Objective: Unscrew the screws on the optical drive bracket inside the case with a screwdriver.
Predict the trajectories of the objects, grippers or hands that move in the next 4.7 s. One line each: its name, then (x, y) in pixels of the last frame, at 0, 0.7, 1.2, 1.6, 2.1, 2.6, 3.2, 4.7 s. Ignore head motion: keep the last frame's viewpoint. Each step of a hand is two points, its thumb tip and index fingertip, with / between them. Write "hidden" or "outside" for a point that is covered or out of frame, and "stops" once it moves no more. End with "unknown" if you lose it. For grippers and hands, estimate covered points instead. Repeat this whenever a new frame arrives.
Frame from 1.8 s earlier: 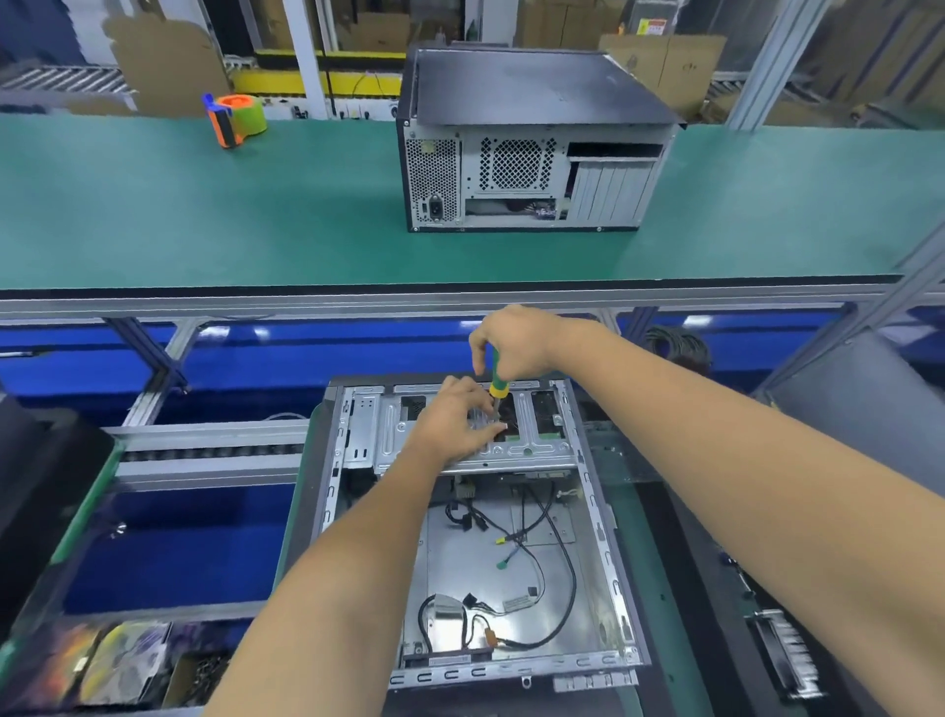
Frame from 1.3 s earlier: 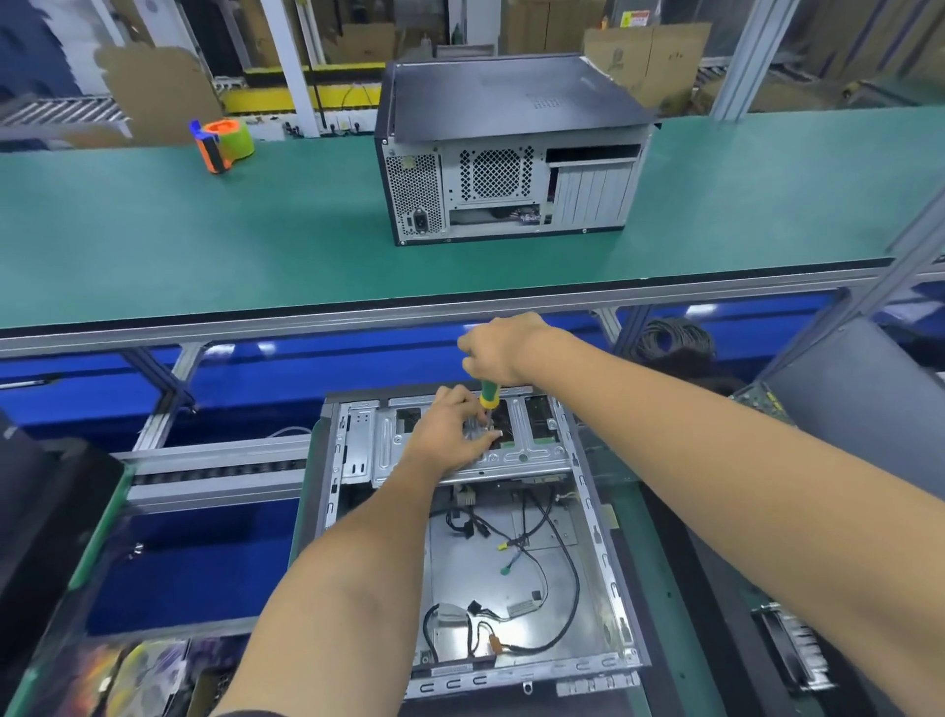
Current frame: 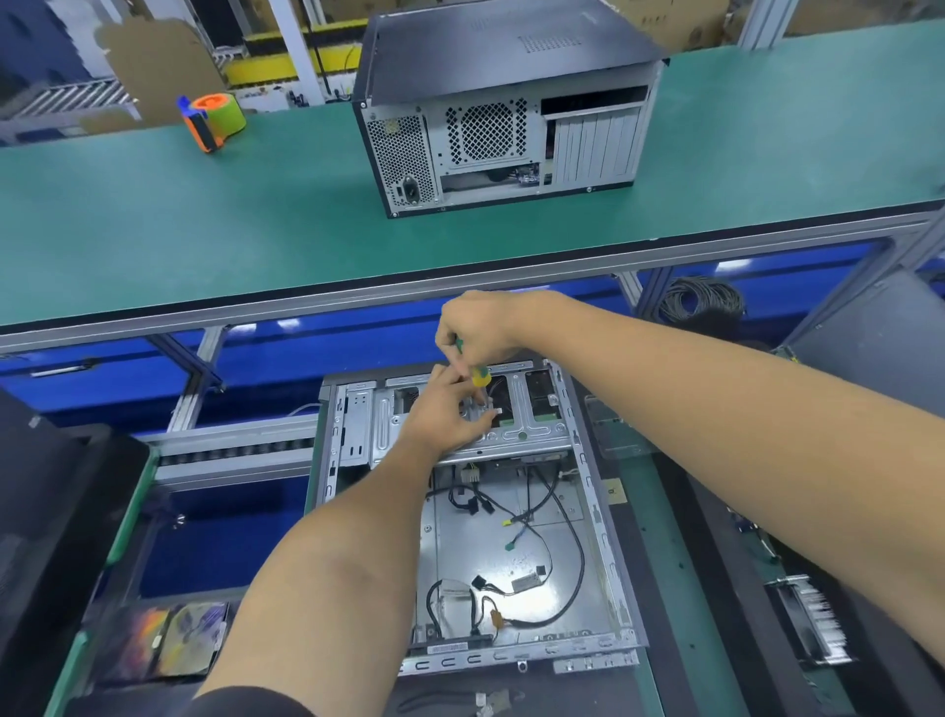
right hand: (473, 352)/(471, 369) (484, 353)/(473, 338) (456, 346)/(470, 341) (471, 367)/(461, 367) (453, 355)/(455, 349) (448, 346)/(463, 337) (449, 348)/(462, 346) (468, 326)/(474, 321)

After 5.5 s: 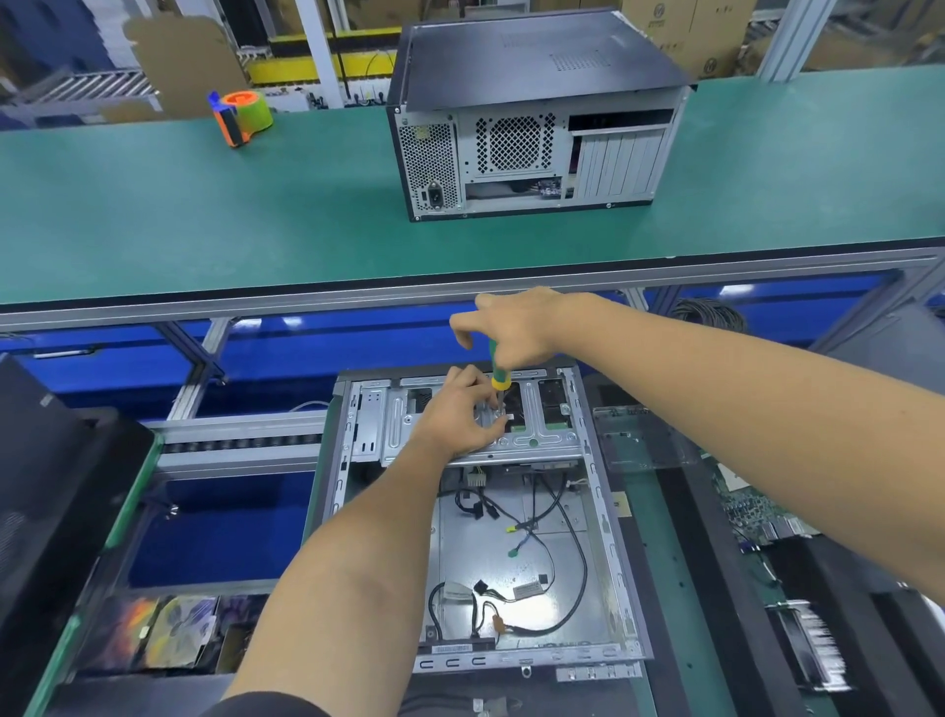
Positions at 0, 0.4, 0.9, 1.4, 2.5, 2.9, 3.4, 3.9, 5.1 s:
green and yellow screwdriver: (501, 380) (498, 379) (496, 380) (506, 367) (562, 408) (627, 457) (742, 538) (756, 549) (643, 544)
clear plastic screw box: (638, 441) (638, 441) (638, 441) (638, 441) (638, 441) (638, 441) (638, 441) (645, 435) (639, 422)
left hand: (505, 419)/(492, 411) (505, 420)/(493, 412) (505, 418)/(493, 412) (512, 420)/(501, 407) (488, 394)/(482, 400) (528, 419)/(531, 411) (651, 467)/(663, 468) (669, 478)/(655, 414) (647, 466)/(664, 399)
right hand: (493, 357)/(476, 345) (494, 364)/(468, 348) (483, 362)/(480, 352) (500, 332)/(495, 332) (598, 394)/(612, 393) (619, 501)/(626, 478) (732, 551)/(738, 548) (748, 565)/(757, 561) (656, 534)/(629, 518)

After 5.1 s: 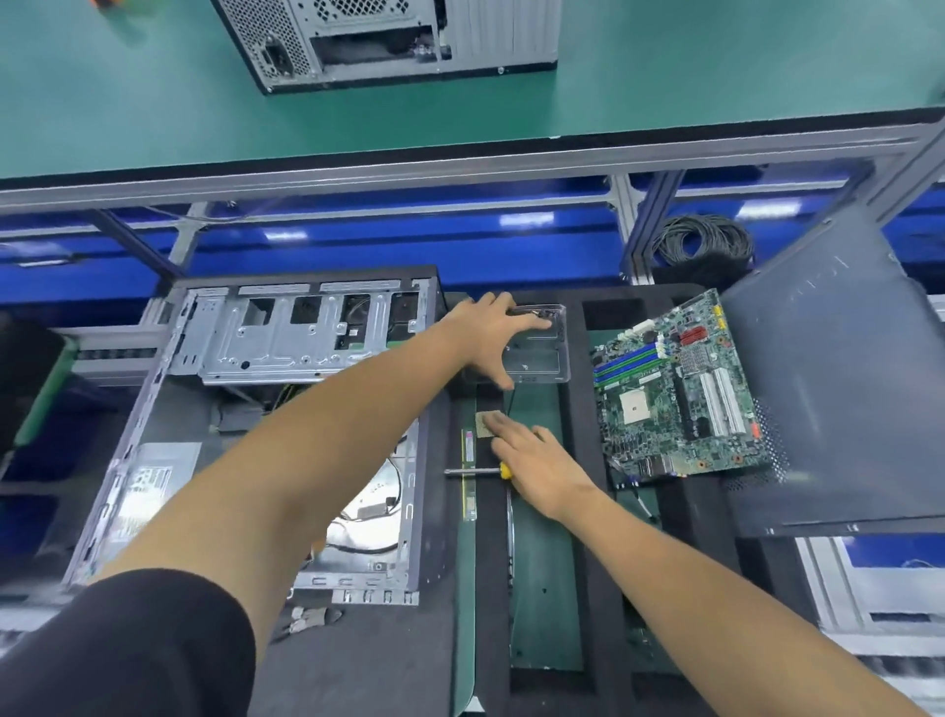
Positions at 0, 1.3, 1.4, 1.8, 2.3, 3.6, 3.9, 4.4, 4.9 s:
green and yellow screwdriver: (505, 472) (640, 485) (644, 499) (618, 525) (603, 536) (501, 367) (353, 366) (272, 285) (300, 302)
clear plastic screw box: (530, 344) (547, 451) (554, 476) (558, 550) (556, 598) (553, 583) stops
left hand: (513, 392)/(548, 319) (523, 513)/(563, 426) (532, 544)/(570, 453) (540, 622)/(567, 518) (536, 671)/(558, 578) (475, 407)/(446, 356) (337, 369)/(349, 352) (322, 327)/(313, 319) (329, 342)/(328, 342)
right hand: (520, 463)/(495, 446) (640, 502)/(640, 498) (641, 520)/(636, 514) (616, 546)/(616, 538) (601, 559)/(612, 555) (506, 371)/(529, 367) (360, 371)/(381, 352) (263, 237)/(270, 238) (280, 247)/(301, 255)

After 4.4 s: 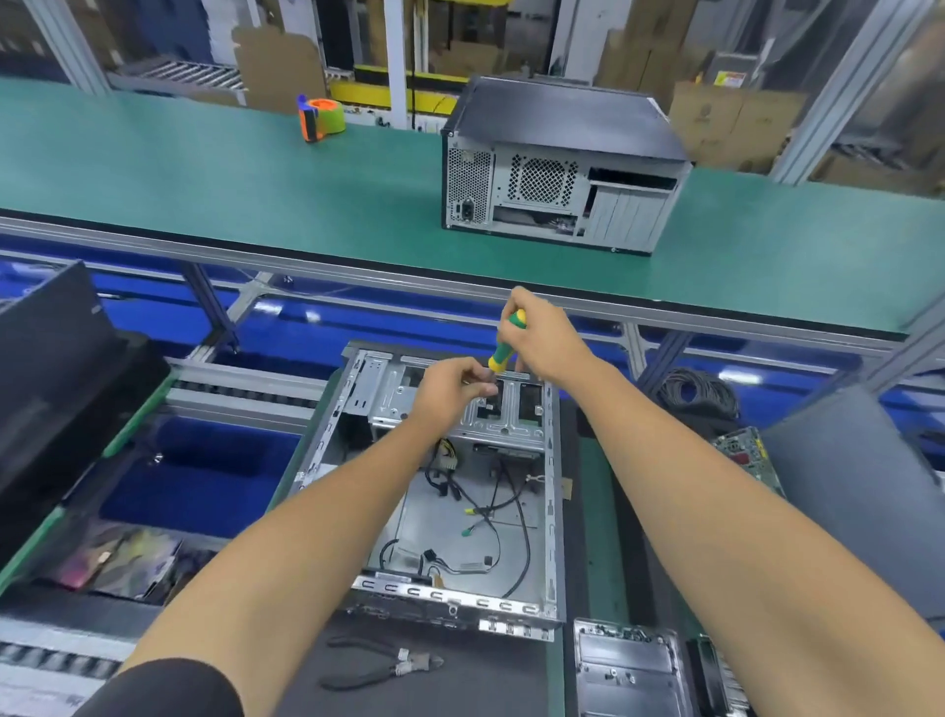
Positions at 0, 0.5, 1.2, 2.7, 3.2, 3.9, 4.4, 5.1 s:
green and yellow screwdriver: (499, 359) (491, 375) (483, 375) (480, 383) (475, 385) (483, 384) stops
left hand: (494, 395)/(487, 388) (484, 409)/(486, 409) (478, 409)/(482, 410) (485, 433)/(473, 416) stops
right hand: (504, 328)/(509, 329) (490, 334)/(498, 343) (480, 330)/(492, 338) (473, 344)/(484, 350) (481, 360)/(474, 360) (489, 370)/(475, 359) (479, 348)/(487, 349) (474, 344)/(478, 343)

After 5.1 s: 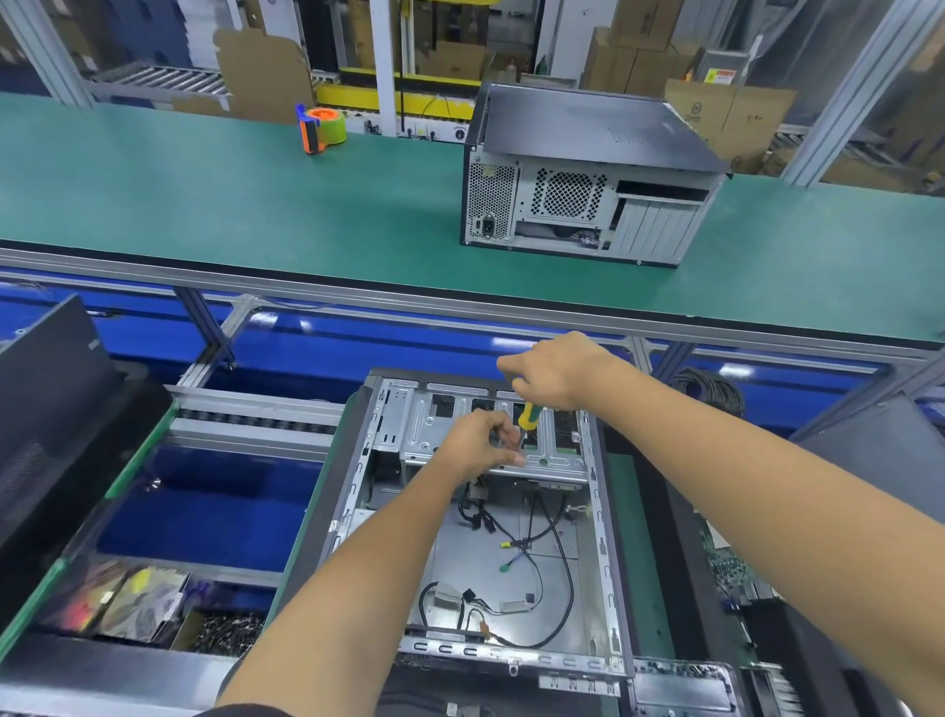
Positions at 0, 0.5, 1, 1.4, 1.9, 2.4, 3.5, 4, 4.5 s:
green and yellow screwdriver: (529, 417) (525, 419) (516, 422) (521, 419) (538, 416) (536, 417) (632, 458) (639, 465) (598, 471)
left hand: (527, 468)/(516, 448) (528, 469)/(515, 449) (524, 469)/(512, 449) (522, 469)/(512, 450) (507, 462)/(515, 443) (524, 461)/(522, 452) (695, 691)/(703, 683) (728, 643)/(723, 633) (588, 479)/(581, 448)
right hand: (517, 376)/(518, 374) (509, 390)/(507, 375) (517, 404)/(495, 388) (509, 394)/(513, 383) (554, 401)/(547, 387) (554, 405)/(546, 390) (666, 435)/(657, 428) (672, 442)/(667, 437) (642, 472)/(637, 478)

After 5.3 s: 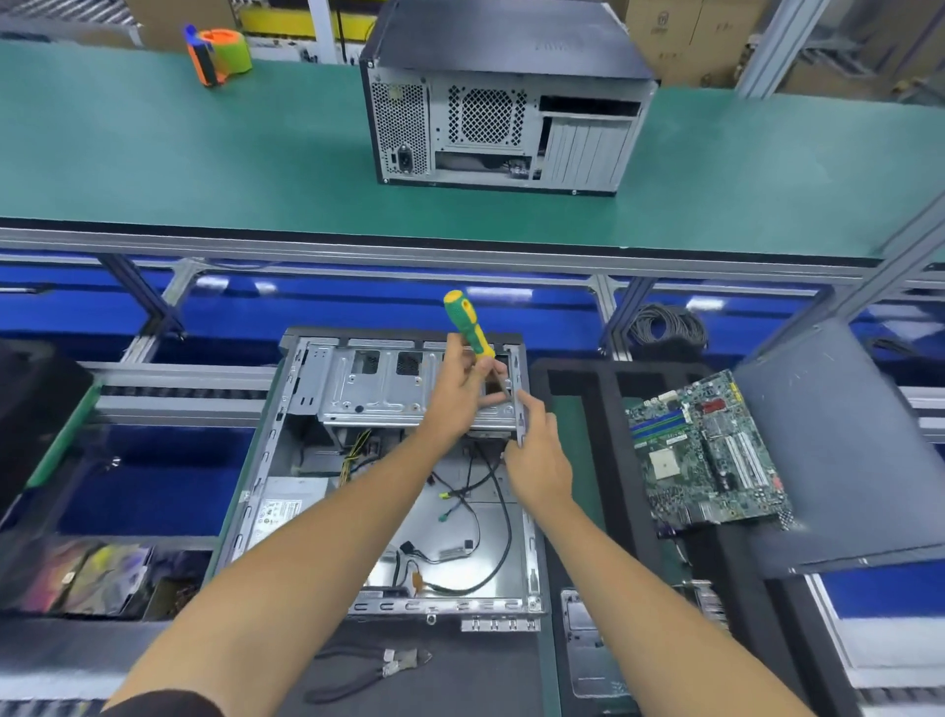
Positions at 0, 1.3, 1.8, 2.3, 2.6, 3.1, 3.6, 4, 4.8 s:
green and yellow screwdriver: (478, 342) (514, 360) (517, 367) (512, 367) (507, 363) (512, 365) (506, 372) stops
left hand: (487, 357)/(487, 345) (520, 348)/(536, 289) (541, 343)/(514, 306) (543, 312)/(493, 323) (509, 301)/(494, 326) (511, 412)/(500, 410) stops
right hand: (515, 446)/(516, 393) (509, 393)/(510, 397) (508, 393)/(510, 399) (541, 317)/(534, 315) (506, 307)/(517, 316) (495, 312)/(516, 318) (494, 342)/(497, 341) (499, 358)/(499, 355) (512, 359)/(495, 356)

